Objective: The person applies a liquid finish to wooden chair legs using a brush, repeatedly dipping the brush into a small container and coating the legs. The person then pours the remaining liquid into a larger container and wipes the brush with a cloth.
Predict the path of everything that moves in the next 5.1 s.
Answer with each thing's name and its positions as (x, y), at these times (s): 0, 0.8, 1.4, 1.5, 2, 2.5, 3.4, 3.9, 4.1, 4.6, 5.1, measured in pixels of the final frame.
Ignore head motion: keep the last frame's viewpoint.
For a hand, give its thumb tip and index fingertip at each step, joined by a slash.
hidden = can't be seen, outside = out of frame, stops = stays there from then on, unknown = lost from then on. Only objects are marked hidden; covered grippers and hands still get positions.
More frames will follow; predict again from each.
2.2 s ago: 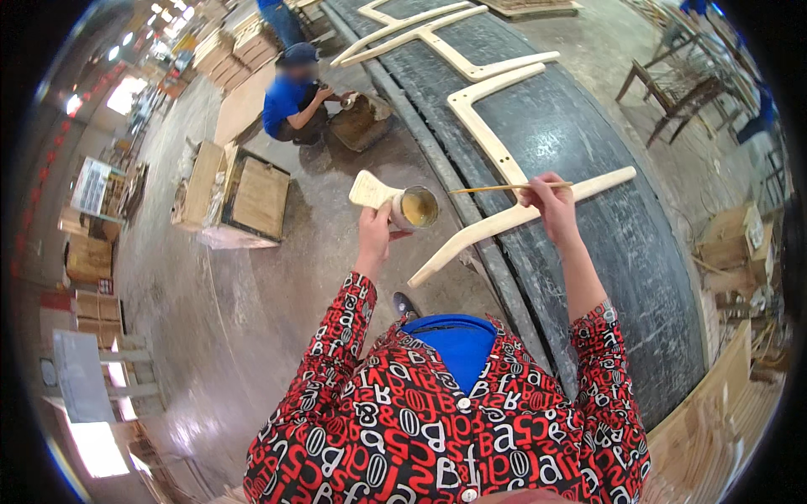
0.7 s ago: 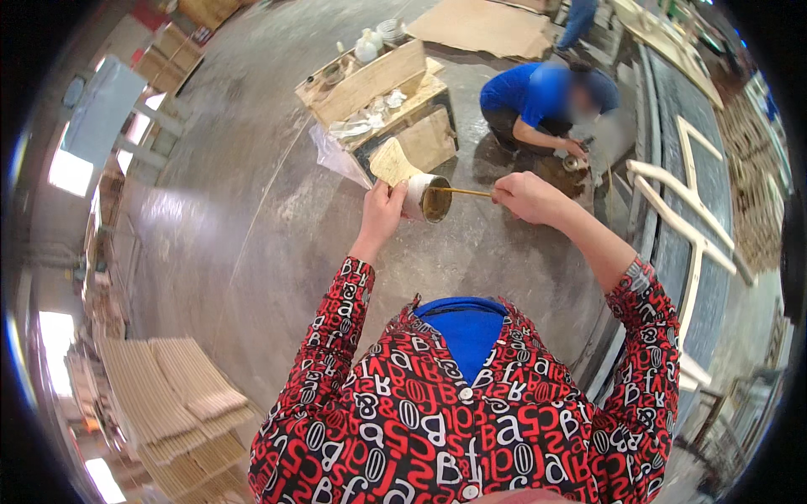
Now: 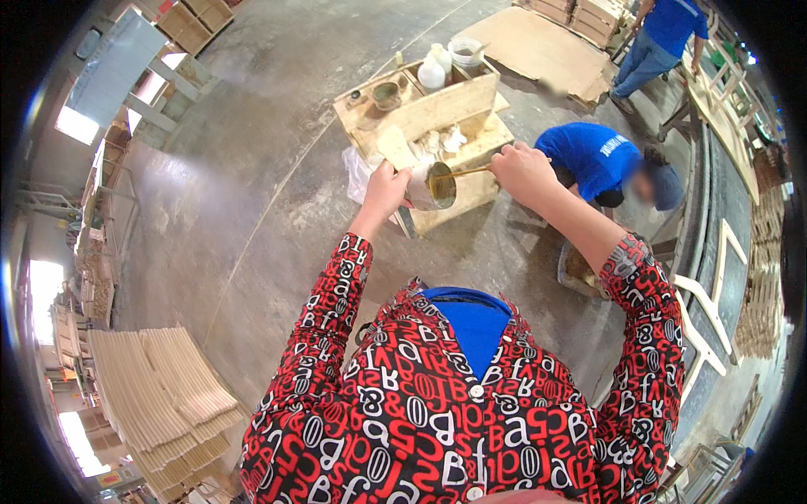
white glue can with pale wooden handle: (427, 183) (441, 124) (569, 8) outside (558, 72) (580, 126) (464, 103) (478, 91) (479, 89) (474, 83) (465, 86)
thin wooden applicator brush: (473, 170) (620, 95) (623, 70) (623, 67) (623, 67) (623, 67) hidden hidden hidden hidden hidden
flat stained wooden spatula: hidden hidden hidden hidden (650, 113) (649, 182) (539, 121) (538, 153) (549, 120) (536, 141) (539, 118)
left hand: (408, 167)/(405, 170) (417, 109)/(418, 112) outside outside (547, 60)/(548, 60) (573, 109)/(573, 110) (439, 39)/(462, 60) (448, 30)/(469, 49) (453, 28)/(473, 47) (451, 23)/(468, 43) (449, 27)/(463, 46)
right hand: (499, 169)/(502, 168) (664, 69)/(665, 71) (667, 34)/(665, 35) (674, 23)/(673, 26) (666, 127)/(662, 131) (655, 202)/(649, 199) (566, 164)/(565, 157) (561, 190)/(557, 176) (568, 172)/(568, 161) (557, 176)/(559, 170) (561, 160)/(564, 154)

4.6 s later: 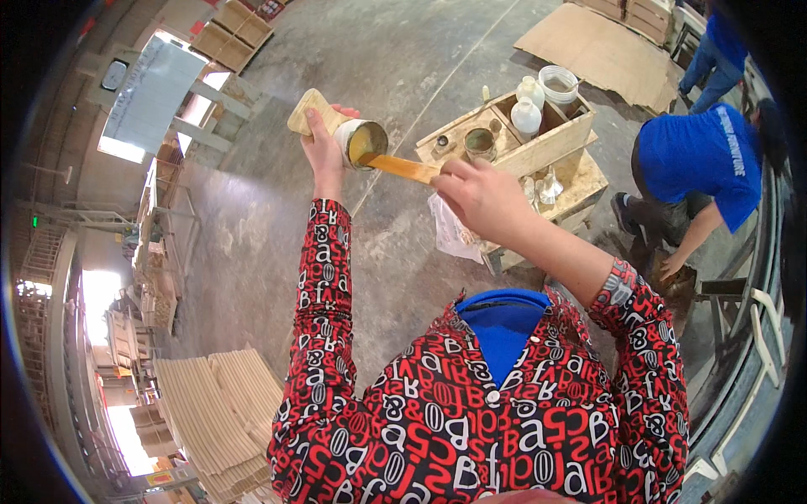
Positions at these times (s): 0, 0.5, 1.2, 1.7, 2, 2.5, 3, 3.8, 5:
white glue can with pale wooden handle: (356, 140) (350, 147) (352, 156) (321, 154) (301, 151) (297, 154) (283, 138) (296, 158) (332, 141)
flat stained wooden spatula: (411, 170) (402, 149) (384, 166) (349, 156) (328, 158) (322, 171) (316, 165) (332, 161) (390, 146)
left hand: (305, 107)/(336, 107) (306, 111)/(335, 111) (325, 118)/(344, 125) (264, 142)/(301, 126) (234, 152)/(272, 122) (241, 129)/(281, 117) (225, 127)/(258, 112) (251, 132)/(280, 123) (297, 100)/(320, 101)
right hand: (448, 191)/(448, 184) (442, 175)/(443, 168) (414, 185)/(419, 183) (383, 168)/(388, 165) (366, 168)/(371, 163) (348, 170)/(358, 166) (357, 180)/(354, 174) (363, 175)/(369, 172) (435, 152)/(416, 139)

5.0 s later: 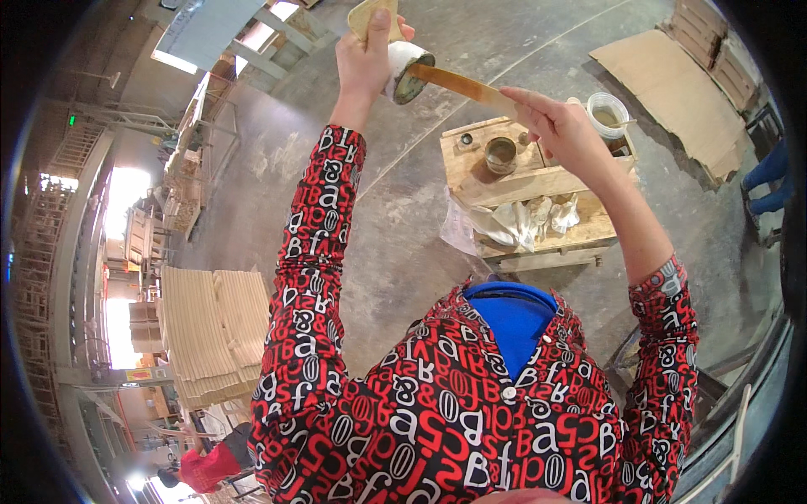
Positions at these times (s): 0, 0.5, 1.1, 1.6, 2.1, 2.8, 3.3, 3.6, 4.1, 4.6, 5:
white glue can with pale wooden handle: (403, 69) (442, 31) (421, 20) (368, 117) (410, 164) (383, 179) (386, 161) (366, 156) (381, 132) (394, 173) (229, 144)
flat stained wooden spatula: (474, 89) (503, 109) (484, 127) (474, 107) (466, 136) (453, 160) (466, 147) (412, 156) (425, 133) (438, 232) (212, 162)
left hand: (375, 10)/(395, 23) outside (297, 1)/outside (322, 116)/(345, 105) (392, 140)/(399, 141) (371, 157)/(379, 157) (349, 128)/(370, 128) (331, 107)/(358, 114) (334, 85)/(368, 87) (325, 120)/(365, 122) (155, 113)/(201, 92)
right hand: (526, 108)/(505, 89) (555, 129)/(530, 115) (531, 149)/(501, 139) (519, 119)/(501, 112) (507, 164)/(488, 148) (502, 182)/(485, 168) (505, 160)/(493, 157) (471, 173)/(462, 161) (476, 171)/(461, 155) (497, 281)/(482, 257) (323, 253)/(285, 222)

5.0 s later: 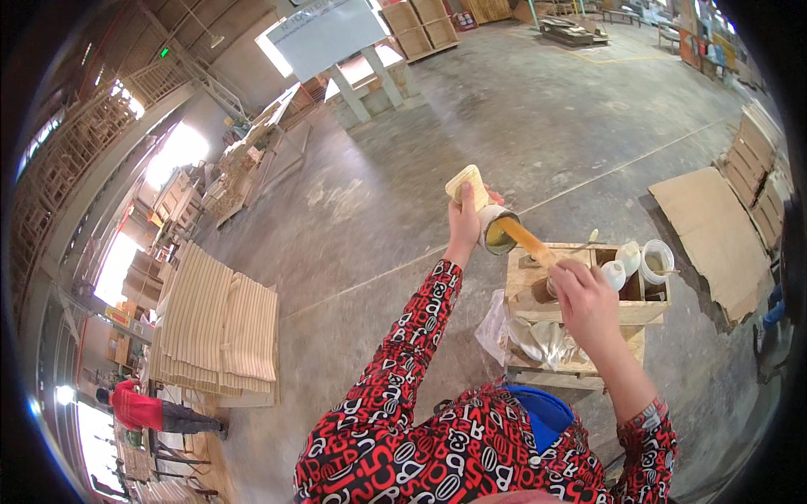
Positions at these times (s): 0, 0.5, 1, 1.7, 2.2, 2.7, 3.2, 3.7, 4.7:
white glue can with pale wooden handle: (496, 228) (517, 227) (546, 232) (566, 223) (594, 240) (587, 236) (621, 244) (654, 252) (566, 286)
flat stained wooden spatula: (531, 244) (541, 256) (553, 248) (573, 238) (592, 246) (596, 237) (606, 252) (595, 277) (613, 301)
left hand: (463, 181)/(484, 187) (488, 179)/(504, 187) (523, 189)/(532, 192) (500, 188)/(528, 175) (532, 197)/(559, 187) (544, 191)/(560, 185) (603, 194)/(605, 197) (618, 209)/(623, 195) (540, 269)/(554, 274)
right hand: (560, 293)/(557, 279) (572, 290)/(573, 283) (583, 268)/(583, 268) (610, 270)/(605, 260) (633, 279)/(630, 274) (633, 274)/(630, 269) (639, 281)/(632, 271) (629, 302)/(618, 295) (632, 322)/(627, 311)

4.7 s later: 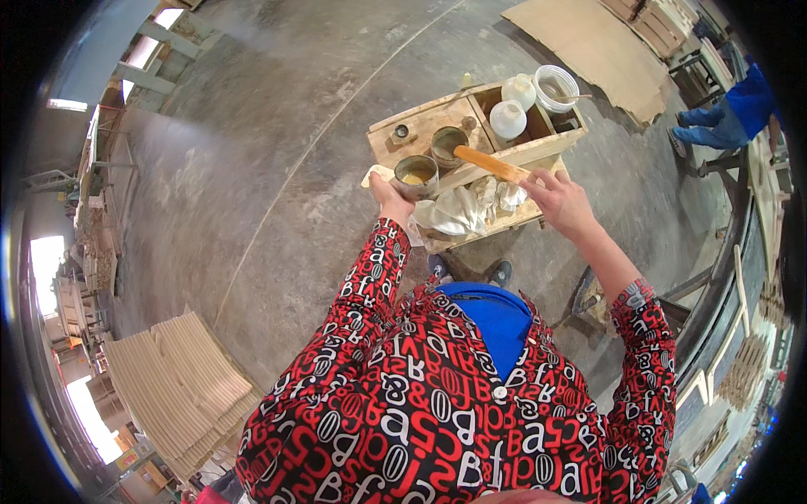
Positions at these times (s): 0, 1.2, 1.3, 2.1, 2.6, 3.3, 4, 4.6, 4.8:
white glue can with pale wooden handle: (414, 178) (325, 220) (340, 216) (500, 238) stops
flat stained wooden spatula: (497, 166) (559, 131) (562, 124) (517, 84) (480, 83) stops
crumpled white cloth: (511, 195) (511, 195) (511, 195) (511, 195) (511, 195) (553, 202) (461, 241) (405, 148) (409, 86)
translucent white plastic bottle: (507, 120) (507, 120) (507, 120) (507, 120) (507, 120) (507, 120) (492, 139) (548, 91) (502, 121)
left hand: (368, 170)/(395, 163) (297, 229)/(303, 218) (309, 225)/(314, 215) (391, 228)/(396, 227) (355, 238)/(360, 235) (433, 239)/(433, 242) (437, 247)/(445, 228) (350, 193)/(349, 158) (348, 156)/(337, 114)
right hand: (538, 197)/(525, 184) (586, 159)/(576, 150) (587, 154)/(578, 146) (507, 48)/(510, 39) (488, 189)/(506, 161) (557, 192)/(561, 187) (474, 157)/(509, 125) (514, 136)/(535, 83) (468, 199)/(498, 130)

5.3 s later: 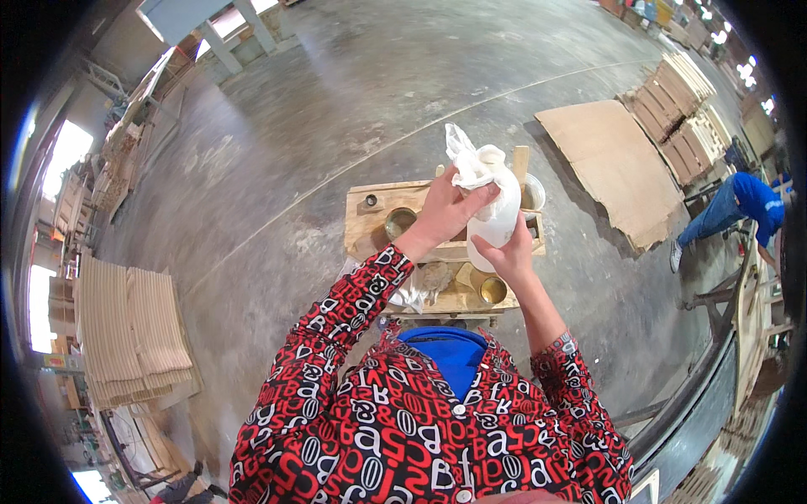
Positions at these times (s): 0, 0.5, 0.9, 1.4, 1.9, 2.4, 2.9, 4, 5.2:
crumpled white cloth: (474, 163) (460, 171) (508, 158) (593, 138) hidden (587, 128) (456, 124) (388, 248) (380, 265)
translucent white plastic bottle: (496, 217) (498, 226) (512, 230) (622, 214) (685, 253) (625, 208) (546, 226) (398, 215) (348, 196)
stained brown can with wooden handle: (400, 224) (400, 224) (400, 224) (400, 224) (400, 224) (400, 224) (400, 224) (400, 224) (435, 208)
left hand: (493, 187)/(487, 159) (467, 181)/(471, 174) (498, 188)/(497, 168) (505, 143)/(511, 133) (682, 231)/(691, 203) (510, 130)/(525, 128) (449, 123)/(450, 110) (404, 247)/(398, 246) (359, 202)/(361, 201)
right hand: (477, 237)/(502, 202) (488, 255)/(498, 214) (492, 259)/(503, 221) (567, 273)/(606, 219) (644, 236)/(618, 229) (610, 234)/(611, 206) (583, 247)/(572, 224) (480, 248)/(457, 237) (450, 210)/(436, 176)

